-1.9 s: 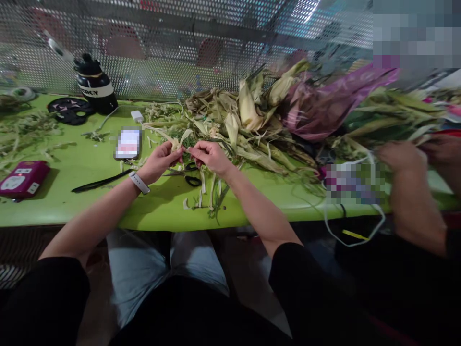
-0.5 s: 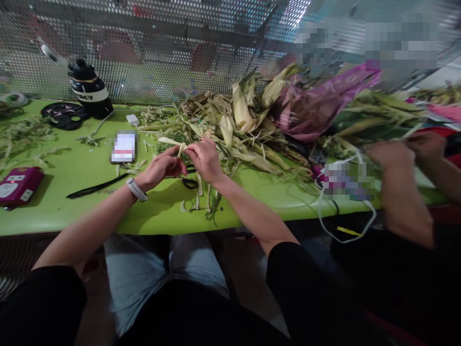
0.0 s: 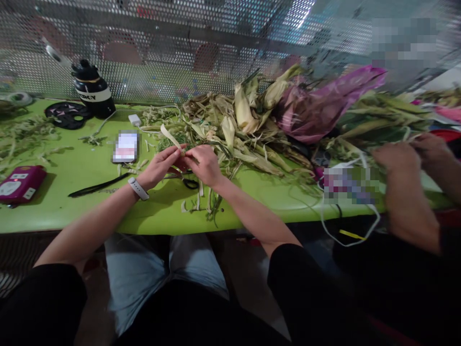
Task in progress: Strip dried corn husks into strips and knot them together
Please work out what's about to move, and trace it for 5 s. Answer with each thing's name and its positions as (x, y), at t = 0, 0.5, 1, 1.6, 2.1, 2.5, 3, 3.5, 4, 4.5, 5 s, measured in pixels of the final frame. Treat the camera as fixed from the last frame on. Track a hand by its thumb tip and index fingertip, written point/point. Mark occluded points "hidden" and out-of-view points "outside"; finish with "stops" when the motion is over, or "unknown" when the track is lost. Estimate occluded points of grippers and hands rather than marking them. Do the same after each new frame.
bunch of pale corn husk strips: (180, 150) (186, 162) (182, 161) (180, 156) (177, 152) (178, 153) (174, 148) (176, 150) (177, 151) (180, 156) (180, 159)
left hand: (182, 152)/(187, 149) (191, 168)/(189, 178) (184, 156)/(180, 165) (187, 160)/(178, 171) (180, 149)/(176, 158) (182, 152)/(175, 167) (177, 150)/(180, 150) (179, 152)/(182, 149) (179, 154)/(182, 154) (190, 163)/(185, 170) (192, 171)/(185, 175)
right hand: (181, 158)/(184, 160) (183, 151)/(181, 157) (188, 150)/(193, 165) (186, 151)/(191, 155) (184, 154)/(192, 163) (185, 154)/(192, 161) (177, 162)/(181, 163) (175, 168)/(181, 175) (192, 149)/(197, 159) (190, 146)/(184, 150) (185, 155)/(184, 144)

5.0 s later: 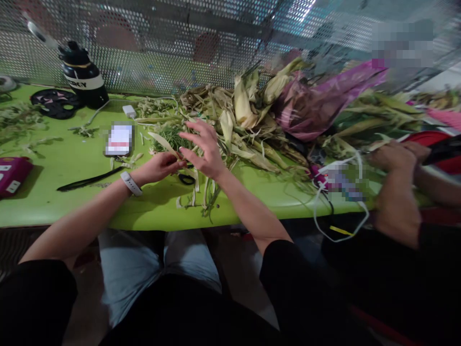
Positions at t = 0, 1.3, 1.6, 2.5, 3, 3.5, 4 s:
left hand: (188, 166)/(180, 171) (179, 152)/(175, 160) (177, 151)/(171, 162) (183, 164)/(181, 165) (173, 149)/(173, 153) stops
right hand: (180, 149)/(179, 137) (178, 158)/(184, 162) (179, 158)/(186, 160) (182, 146)/(183, 148) (183, 148)/(186, 156) stops

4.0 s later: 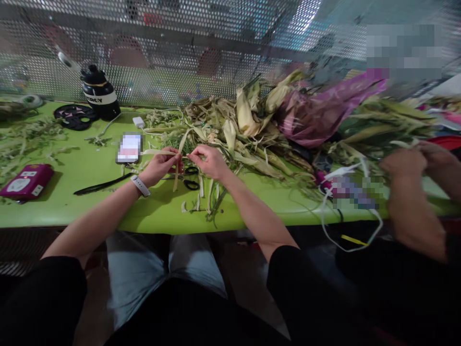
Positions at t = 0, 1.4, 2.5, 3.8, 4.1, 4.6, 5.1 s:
bunch of pale corn husk strips: (180, 156) (178, 153) (180, 154) (177, 159) (178, 159) (176, 158) (187, 169)
left hand: (182, 155)/(180, 157) (180, 155)/(180, 155) (179, 157)/(181, 156) (182, 154)/(178, 165) (181, 153)/(175, 168) (178, 154)/(177, 163) (186, 171)/(186, 178)
right hand: (187, 155)/(193, 161) (191, 149)/(194, 156) (188, 155)/(187, 156) (182, 165)/(185, 169) (185, 163)/(186, 168) (185, 163)/(186, 168) (189, 158)/(181, 158)

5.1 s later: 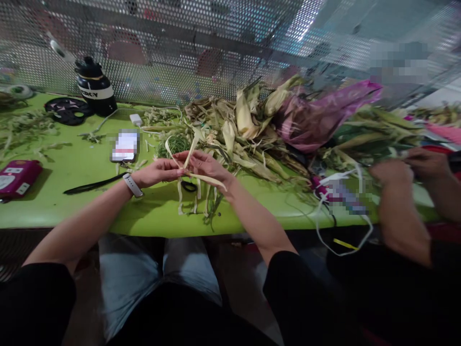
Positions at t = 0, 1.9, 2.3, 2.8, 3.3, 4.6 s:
bunch of pale corn husk strips: (185, 170) (188, 180) (174, 159) (174, 156) (178, 151) (180, 156)
left hand: (184, 173)/(184, 179) (189, 178)/(188, 187) (177, 153)/(178, 155) (171, 142)/(174, 161) (180, 152)/(176, 163) (177, 160)/(178, 146)
right hand: (189, 159)/(180, 159) (187, 152)/(180, 157) (191, 154)/(186, 163) (184, 157)/(184, 162) (180, 163)/(178, 166) (182, 160)/(186, 164)

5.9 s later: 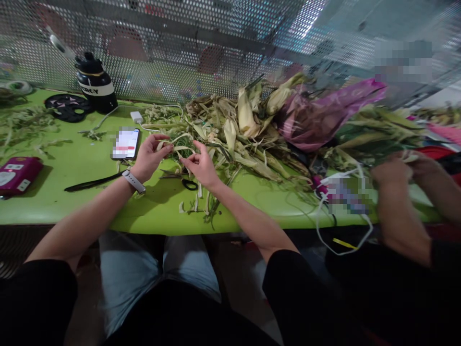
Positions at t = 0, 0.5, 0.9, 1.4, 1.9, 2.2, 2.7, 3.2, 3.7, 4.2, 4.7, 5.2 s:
bunch of pale corn husk strips: (176, 146) (174, 152) (182, 154) (181, 152) (185, 147) (182, 147) (182, 149) (180, 150) (175, 147) (174, 149) (179, 151) (182, 154)
left hand: (173, 148)/(168, 141) (175, 152)/(170, 144) (184, 163)/(181, 150) (181, 156)/(172, 150) (181, 154)/(178, 149) (182, 154)/(176, 153) (182, 152)/(181, 150) (181, 153)/(176, 150) (177, 149)/(170, 148) (171, 150)/(167, 146) (178, 156)/(179, 153) (181, 157)/(179, 154)
right hand: (180, 158)/(190, 142) (181, 160)/(181, 163) (188, 152)/(190, 155) (186, 152)/(189, 156) (191, 152)/(192, 154) (187, 155)/(189, 157) (188, 152)/(191, 155) (183, 155)/(187, 153) (185, 154)/(187, 143) (181, 163)/(176, 159) (183, 159)/(180, 160) (186, 152)/(188, 155)

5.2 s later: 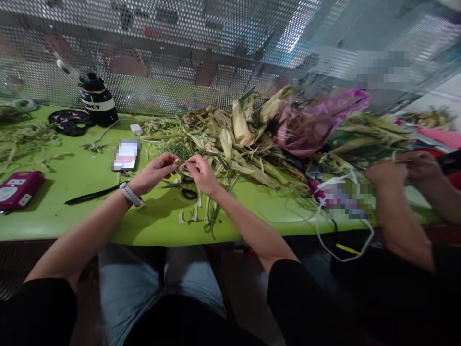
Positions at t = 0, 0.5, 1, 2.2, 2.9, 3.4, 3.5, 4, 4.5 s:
bunch of pale corn husk strips: (181, 164) (181, 163) (177, 159) (180, 165) (183, 168) (183, 166) (182, 164) (181, 166) (184, 173)
left hand: (180, 167)/(179, 165) (181, 168)/(176, 165) (175, 161)/(169, 158) (179, 169)/(173, 164) (184, 173)/(175, 168) (183, 172)/(174, 167) (182, 170)/(173, 165) (183, 172)/(174, 167) (186, 181)/(179, 176)

